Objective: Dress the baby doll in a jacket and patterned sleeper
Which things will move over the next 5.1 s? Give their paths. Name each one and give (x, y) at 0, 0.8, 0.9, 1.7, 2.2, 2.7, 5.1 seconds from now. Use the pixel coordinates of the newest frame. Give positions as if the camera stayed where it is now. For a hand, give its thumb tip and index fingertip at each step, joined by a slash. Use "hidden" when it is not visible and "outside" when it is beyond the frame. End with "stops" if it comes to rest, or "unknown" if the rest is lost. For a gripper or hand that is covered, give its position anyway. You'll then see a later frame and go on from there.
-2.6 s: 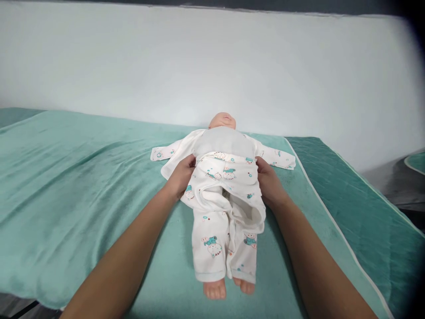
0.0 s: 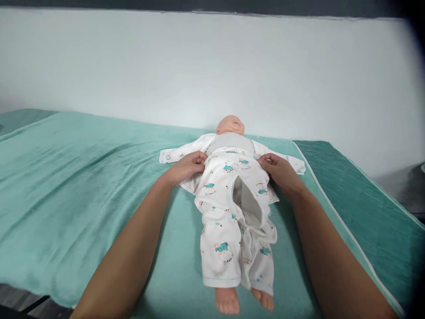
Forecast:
left hand: (207, 170)/(208, 164) (206, 165)/(208, 160) (205, 163)/(208, 156) (212, 171)/(219, 164) (211, 167)/(216, 157) (215, 177)/(222, 168) (212, 155)/(213, 153)
right hand: (257, 161)/(259, 163) (260, 171)/(258, 165) (259, 167)/(258, 160) (252, 170)/(248, 164) (254, 167)/(250, 158) (254, 175)/(247, 158) (257, 161)/(253, 163)

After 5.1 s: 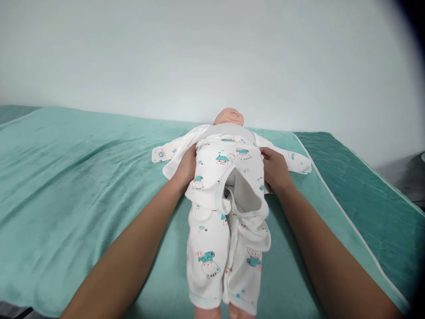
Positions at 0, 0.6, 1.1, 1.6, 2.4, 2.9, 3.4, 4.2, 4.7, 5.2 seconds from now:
baby doll: (228, 147) (227, 152) (227, 152) (226, 148) (227, 148) (225, 152) (226, 150) (227, 149) (227, 156) (227, 156)
white patterned sleeper pants: (227, 211) (222, 217) (222, 215) (225, 204) (228, 203) (221, 197) (224, 196) (230, 189) (227, 189) (231, 200)
left hand: (206, 149)/(207, 148) (207, 147)/(213, 143) (212, 142)/(208, 145) (217, 131)/(211, 132) (215, 129)/(217, 127) (209, 139)/(217, 133) (199, 152)/(202, 150) (212, 159)/(215, 158) (197, 178)/(203, 175) (197, 181)/(200, 179)
right hand: (254, 155)/(251, 157) (247, 154)/(246, 149) (241, 148)/(246, 152) (239, 133)/(245, 137) (240, 131)/(243, 134) (249, 141)/(241, 137) (254, 157)/(250, 156) (251, 157)/(246, 149) (263, 219)/(266, 193) (239, 270)/(234, 257)

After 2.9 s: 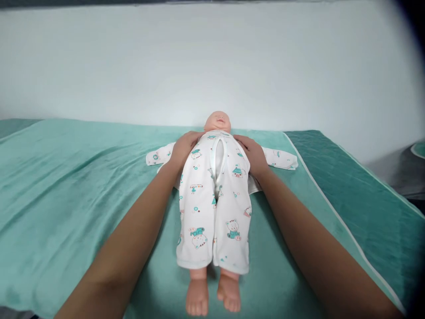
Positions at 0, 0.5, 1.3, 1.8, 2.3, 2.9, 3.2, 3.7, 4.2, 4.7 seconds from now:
white patterned sleeper pants: (214, 197) (216, 195) (221, 188) (219, 192) (218, 215) (210, 253) (217, 209) (214, 241) (219, 226) (215, 233)
left hand: (201, 141)/(209, 135) (192, 155)/(194, 153) (203, 160)/(206, 159) (189, 179)/(195, 176) (190, 182)/(193, 180) (190, 181)/(191, 173) (191, 182)/(193, 174) (187, 179)/(190, 174) stops
right hand: (238, 142)/(231, 138) (244, 157)/(241, 157) (240, 157)/(236, 150) (249, 214)/(251, 190) (227, 263)/(223, 252) (232, 302)/(224, 288) (250, 268)/(251, 245) (268, 315)/(265, 314) (225, 282)/(211, 274) (195, 312)/(186, 314)

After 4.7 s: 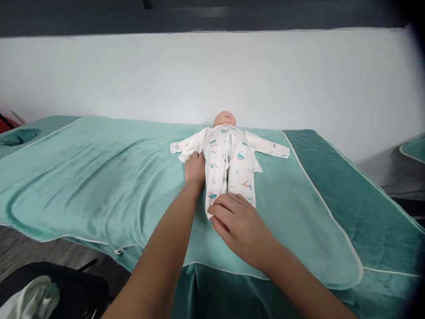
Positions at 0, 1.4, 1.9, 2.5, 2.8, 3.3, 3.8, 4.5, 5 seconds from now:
white patterned sleeper pants: (229, 167) (224, 169) (224, 168) (223, 174) stops
white patterned baby jacket: (197, 143) (197, 143) (197, 143) (195, 146) (195, 146) (195, 150) stops
right hand: (216, 218)/(210, 221) (234, 174)/(231, 170) (236, 179)/(234, 176) (236, 180)/(236, 175) (238, 179)/(237, 176) (243, 179)/(244, 181) (265, 165)/(263, 162) (264, 148)/(266, 153) (244, 142)/(246, 137)

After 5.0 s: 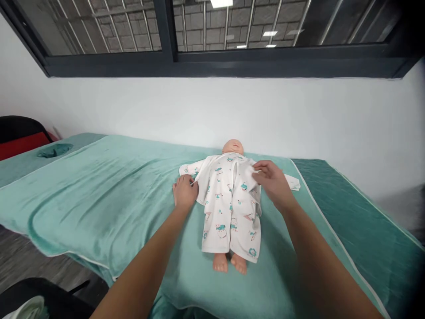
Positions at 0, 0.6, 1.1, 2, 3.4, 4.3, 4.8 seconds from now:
white patterned baby jacket: (207, 174) (207, 173) (219, 169) (224, 166) (229, 171) (228, 174) (232, 176)
left hand: (194, 182)/(193, 183) (196, 173)/(193, 181) (217, 162)/(214, 169) (219, 176)/(221, 187) (231, 152)/(229, 154) stops
right hand: (253, 174)/(256, 169) (252, 162)/(248, 162) (251, 162)/(250, 162) (246, 159)/(243, 154) (241, 162)/(240, 164) (238, 156)/(240, 157) (237, 153)/(239, 158)

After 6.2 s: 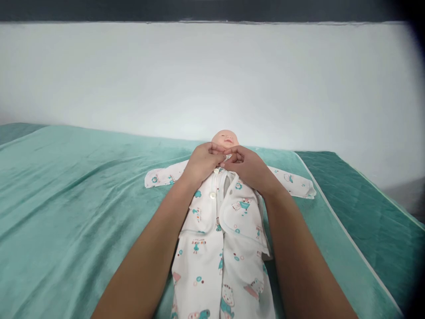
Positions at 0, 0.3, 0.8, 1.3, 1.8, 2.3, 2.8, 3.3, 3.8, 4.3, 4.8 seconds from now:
left hand: (226, 159)/(227, 153) (223, 156)/(230, 155) (218, 156)/(228, 156) (217, 158)/(223, 154) (217, 177)/(216, 177) (230, 174)/(227, 178) (228, 176)/(226, 179) (230, 177)/(227, 178) (227, 177)/(226, 175) (223, 177)/(227, 176) (218, 182)/(219, 181)
right hand: (224, 165)/(224, 157) (231, 157)/(229, 158) (233, 151)/(233, 166) (226, 167)/(224, 158) (231, 184)/(233, 178) (232, 182)/(230, 180) (232, 185)/(230, 175) (223, 191)/(227, 177) (220, 196)/(222, 178) (222, 192)/(221, 182) (224, 196)/(231, 189)

